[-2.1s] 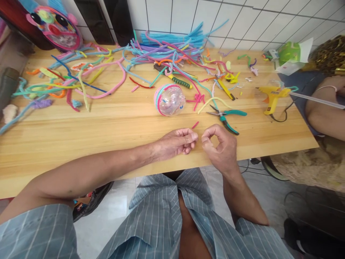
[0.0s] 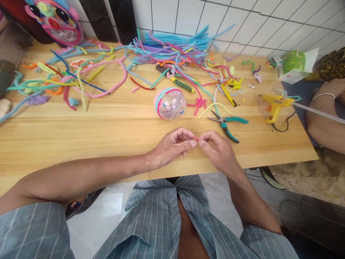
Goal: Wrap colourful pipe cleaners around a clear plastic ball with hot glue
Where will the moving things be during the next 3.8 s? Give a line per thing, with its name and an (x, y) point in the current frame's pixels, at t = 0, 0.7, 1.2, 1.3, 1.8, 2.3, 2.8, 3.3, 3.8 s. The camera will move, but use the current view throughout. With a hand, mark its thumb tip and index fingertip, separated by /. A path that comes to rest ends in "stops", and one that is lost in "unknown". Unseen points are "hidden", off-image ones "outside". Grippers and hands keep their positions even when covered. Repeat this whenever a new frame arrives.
short pink pipe cleaner piece: (197, 140) (193, 144) (193, 143) (195, 145) (198, 141) (208, 134) (200, 135) (204, 140) (203, 141)
teal-handled pliers: (226, 124) (226, 124) (226, 124) (226, 124) (229, 130) (229, 139) (209, 142) (211, 147) (211, 149)
left hand: (201, 145)/(193, 142) (197, 133)/(189, 139) (202, 145)/(191, 145) (202, 146)/(191, 145) (207, 146)/(193, 146) (210, 138)/(204, 140) (205, 136)/(203, 141) (202, 143)/(199, 149) (203, 142)/(198, 149)
right hand: (198, 140)/(199, 143) (194, 147)/(198, 156) (208, 142)/(211, 143) (216, 136)/(225, 126) (228, 137)/(231, 126) (240, 148)/(215, 142) (215, 154)/(204, 146) (208, 157)/(210, 141) (208, 157)/(209, 148)

